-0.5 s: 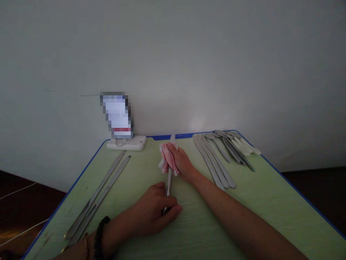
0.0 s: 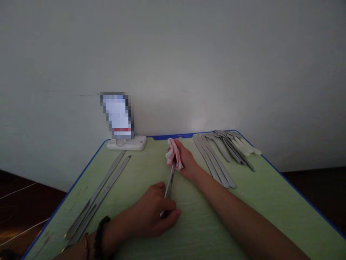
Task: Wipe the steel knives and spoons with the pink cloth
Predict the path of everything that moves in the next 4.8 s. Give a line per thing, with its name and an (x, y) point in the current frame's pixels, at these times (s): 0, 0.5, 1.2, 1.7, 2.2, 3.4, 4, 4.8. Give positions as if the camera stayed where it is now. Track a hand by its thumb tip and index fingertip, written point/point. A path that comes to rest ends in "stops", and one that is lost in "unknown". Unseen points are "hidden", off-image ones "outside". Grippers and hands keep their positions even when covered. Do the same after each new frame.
pink and white cloth: hidden hidden (172, 155) (171, 151) (169, 151) hidden (190, 145) (189, 143)
steel table knife: (172, 174) (173, 172) (172, 171) (169, 155) (170, 151) (173, 167) (181, 167) (181, 161)
left hand: (178, 211)/(164, 222) (178, 202)/(173, 211) (177, 199)/(178, 203) (163, 165)/(158, 165) (161, 161)/(157, 173) (168, 187)/(162, 196) (170, 189)/(167, 194) (170, 182)/(165, 200)

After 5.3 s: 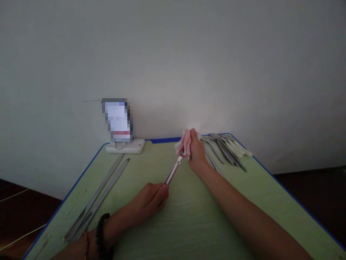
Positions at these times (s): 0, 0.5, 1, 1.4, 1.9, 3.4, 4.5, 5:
pink and white cloth: (185, 144) (166, 157) (158, 161) stops
steel table knife: (178, 161) (150, 147) (174, 159) (182, 163) (190, 162) (202, 169) stops
left hand: (168, 185)/(161, 204) (147, 164)/(148, 181) (165, 177)/(161, 195) (181, 178)/(174, 185) (199, 174)/(187, 179) (203, 161)/(202, 152) (200, 160)/(195, 148) (203, 160)/(200, 150)
right hand: (191, 127)/(182, 138) (173, 142)/(170, 151) (180, 166)/(180, 163) (206, 170)/(204, 170) (211, 171)/(206, 163) (213, 169)/(205, 159) (212, 172)/(203, 162) (214, 169)/(206, 159)

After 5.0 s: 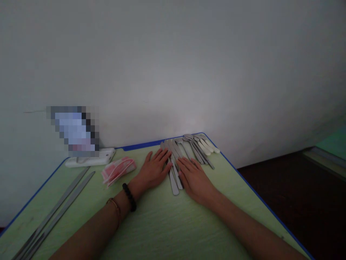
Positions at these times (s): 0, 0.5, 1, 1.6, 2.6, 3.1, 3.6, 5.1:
left hand: (171, 163)/(171, 152) (173, 165)/(172, 154) (171, 164)/(169, 153) (170, 165)/(170, 153) (171, 165)/(171, 154) (171, 164)/(170, 151) (171, 163)/(171, 152) (82, 181)/(81, 179)
right hand: (180, 172)/(175, 161) (188, 171)/(180, 163) (188, 171)/(179, 161) (186, 172)/(178, 162) (181, 173)/(175, 162) (180, 173)/(174, 163) (179, 175)/(174, 163) (125, 190)/(117, 172)

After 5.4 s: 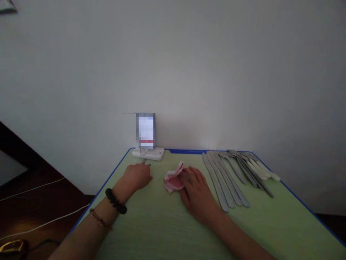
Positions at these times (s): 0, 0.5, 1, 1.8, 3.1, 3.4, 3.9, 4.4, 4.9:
pink and white cloth: (174, 178) (178, 179) (181, 176) (197, 166) (193, 168) stops
steel table knife: hidden (141, 184) (150, 196) (179, 177) (188, 165) (190, 165) (190, 165) (192, 166) (186, 161)
left hand: (150, 176)/(147, 173) (143, 178)/(145, 180) (162, 180)/(161, 178) (175, 182)/(176, 180) (185, 172)/(183, 180) (186, 175)/(184, 183) (185, 176)/(183, 182) (186, 177)/(186, 182) (183, 171)/(183, 174)
right hand: (184, 188)/(178, 176) (184, 184)/(185, 182) (183, 189)/(186, 181) (201, 168)/(195, 164) (197, 167)/(192, 162) (193, 166)/(191, 161) (193, 167)/(189, 165) (194, 166)/(190, 164) (211, 160)/(196, 159)

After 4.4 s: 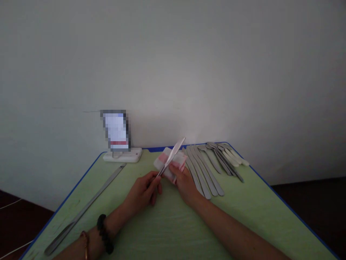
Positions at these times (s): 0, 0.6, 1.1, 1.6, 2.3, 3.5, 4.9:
steel table knife: (167, 163) (160, 158) (161, 160) (170, 164) (176, 165) (171, 162) (172, 162)
left hand: (162, 175)/(163, 180) (158, 170)/(160, 173) (156, 170)/(155, 172) (163, 180)/(163, 186) (165, 192)/(167, 198) (164, 184)/(161, 192) (165, 188)/(164, 192)
right hand: (169, 163)/(166, 161) (185, 155)/(171, 156) (176, 161)/(173, 164) (172, 161)/(170, 162) unknown

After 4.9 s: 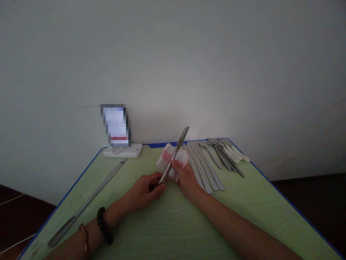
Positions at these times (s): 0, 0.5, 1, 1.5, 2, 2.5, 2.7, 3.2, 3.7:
pink and white cloth: (172, 160) (169, 161) (169, 162) (171, 160) (169, 160) (165, 164) (165, 164) (166, 163) (162, 162)
left hand: (166, 184)/(165, 187) (166, 184)/(160, 193) (163, 175)/(158, 187) (161, 171)/(162, 179) (165, 178)/(161, 188) (163, 180)/(158, 194) (163, 180)/(159, 193) (164, 184)/(156, 197) (165, 178)/(156, 189)
right hand: (171, 160)/(169, 162) (169, 161)/(167, 161) (171, 165)/(169, 164) (184, 154)/(178, 154) (171, 161)/(171, 161) (165, 167)/(166, 168) (165, 168)/(166, 167) (167, 164)/(165, 165) (163, 160)/(163, 165)

